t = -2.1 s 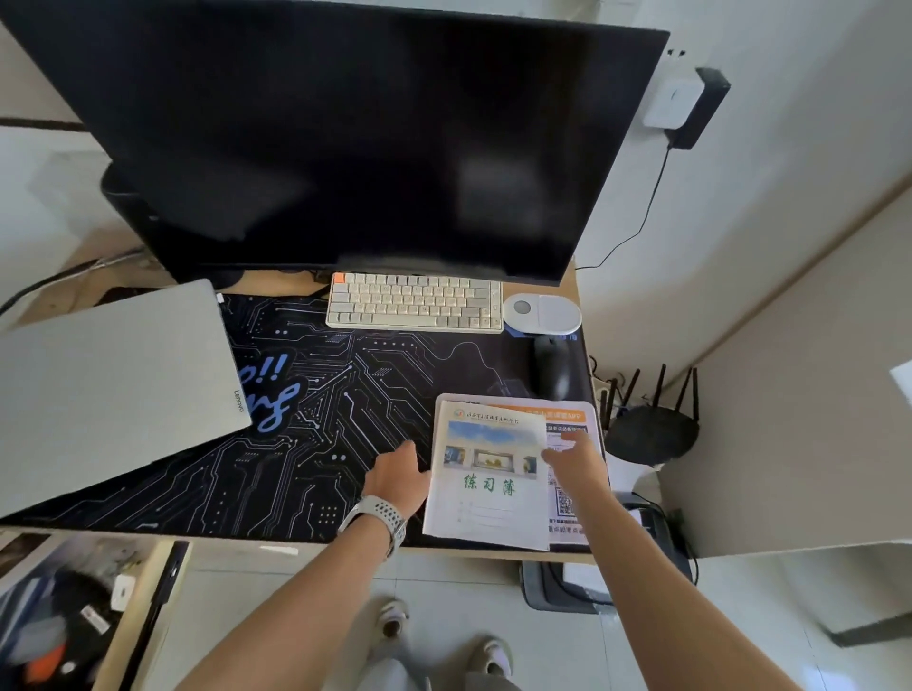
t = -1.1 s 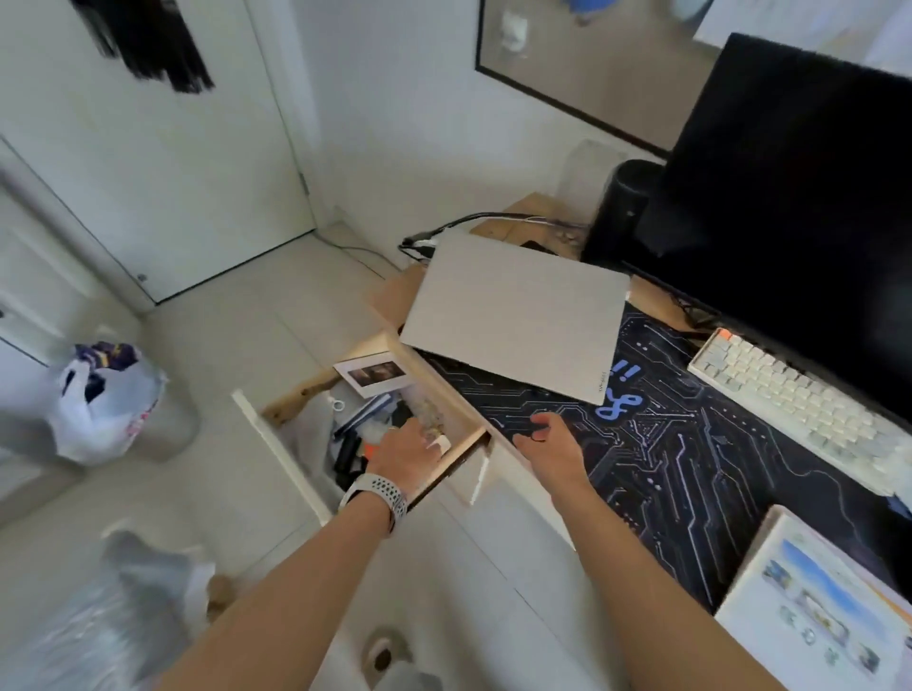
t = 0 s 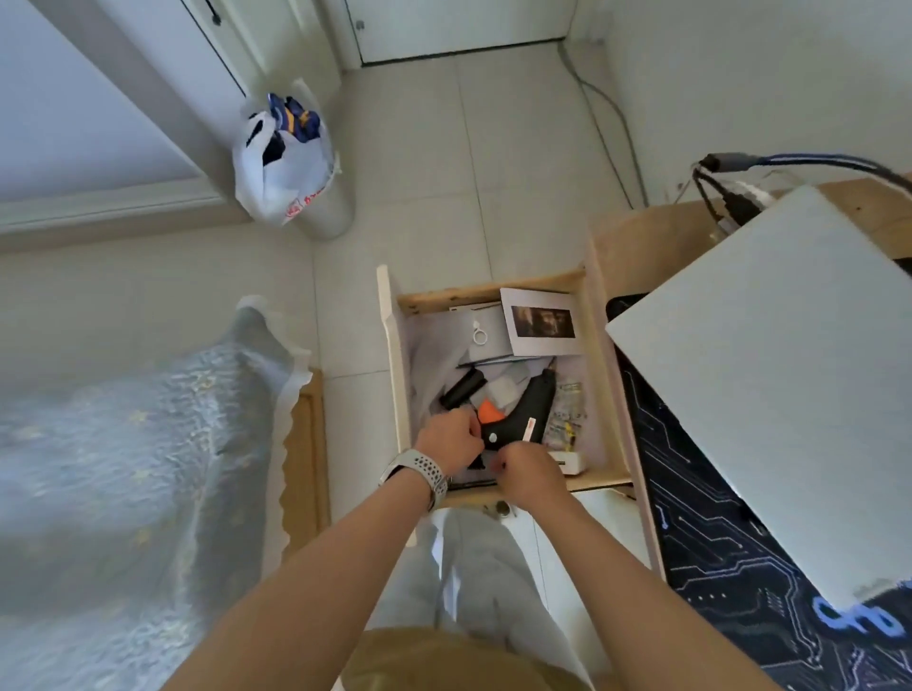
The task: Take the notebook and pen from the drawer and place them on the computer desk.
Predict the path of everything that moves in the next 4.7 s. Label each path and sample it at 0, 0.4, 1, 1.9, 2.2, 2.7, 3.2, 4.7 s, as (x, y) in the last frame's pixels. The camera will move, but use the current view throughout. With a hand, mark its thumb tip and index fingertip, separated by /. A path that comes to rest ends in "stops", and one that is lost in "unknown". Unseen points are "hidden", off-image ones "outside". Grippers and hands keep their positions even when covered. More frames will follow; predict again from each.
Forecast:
green pencil: hidden hidden hidden (585, 328) (652, 381) outside outside outside
left hand: (472, 438)/(479, 437) (479, 462)/(479, 466) (476, 448)/(487, 449) (556, 368)/(580, 369) (616, 409)/(639, 410) outside outside outside
right hand: (504, 468)/(493, 472) (512, 465)/(505, 462) (514, 435)/(508, 429) (603, 313)/(598, 308) (662, 368)/(672, 355) outside outside outside

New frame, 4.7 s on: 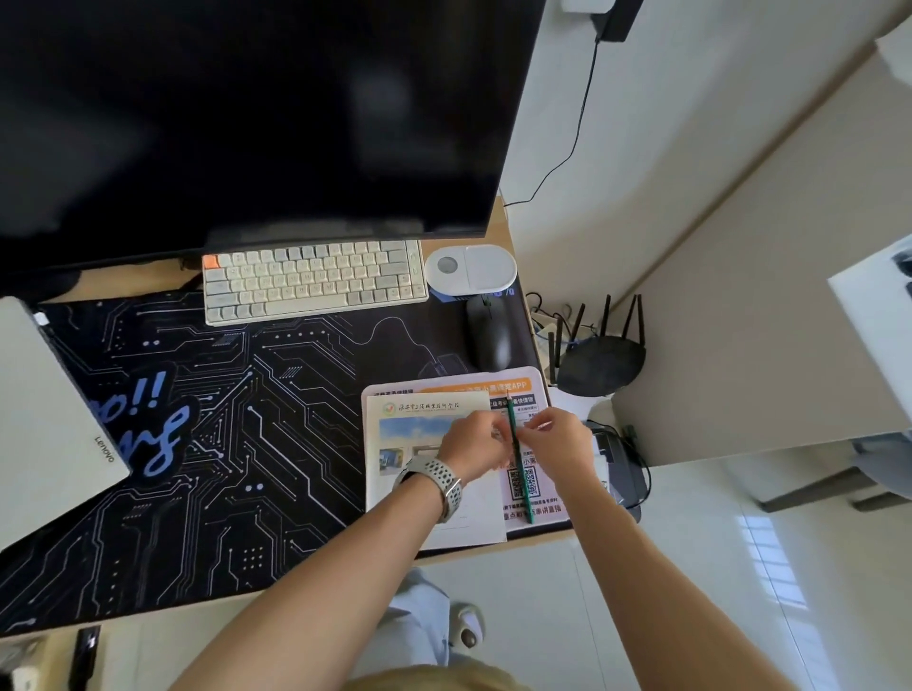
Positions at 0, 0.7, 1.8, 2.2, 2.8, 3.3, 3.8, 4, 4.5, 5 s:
light wooden desk drawer: (50, 663) (50, 663) (50, 663) (50, 663) (19, 674) (59, 662) (55, 658) (43, 647) (52, 614) (77, 598)
left hand: (506, 445)/(511, 441) (421, 511)/(426, 501) outside outside outside outside outside outside outside outside
right hand: (521, 425)/(527, 428) (431, 466)/(435, 459) outside outside outside outside outside outside outside outside

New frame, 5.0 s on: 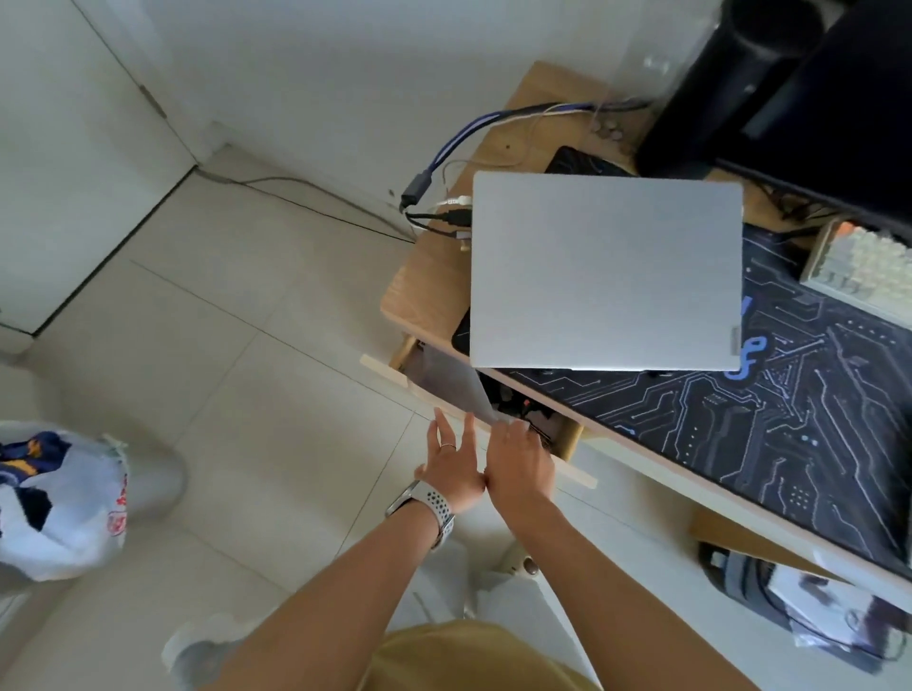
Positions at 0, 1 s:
light wooden desk drawer: (477, 406) (488, 391)
left hand: (483, 473)/(466, 411) (485, 430)/(491, 390)
right hand: (493, 459)/(502, 426) (463, 462)/(504, 404)

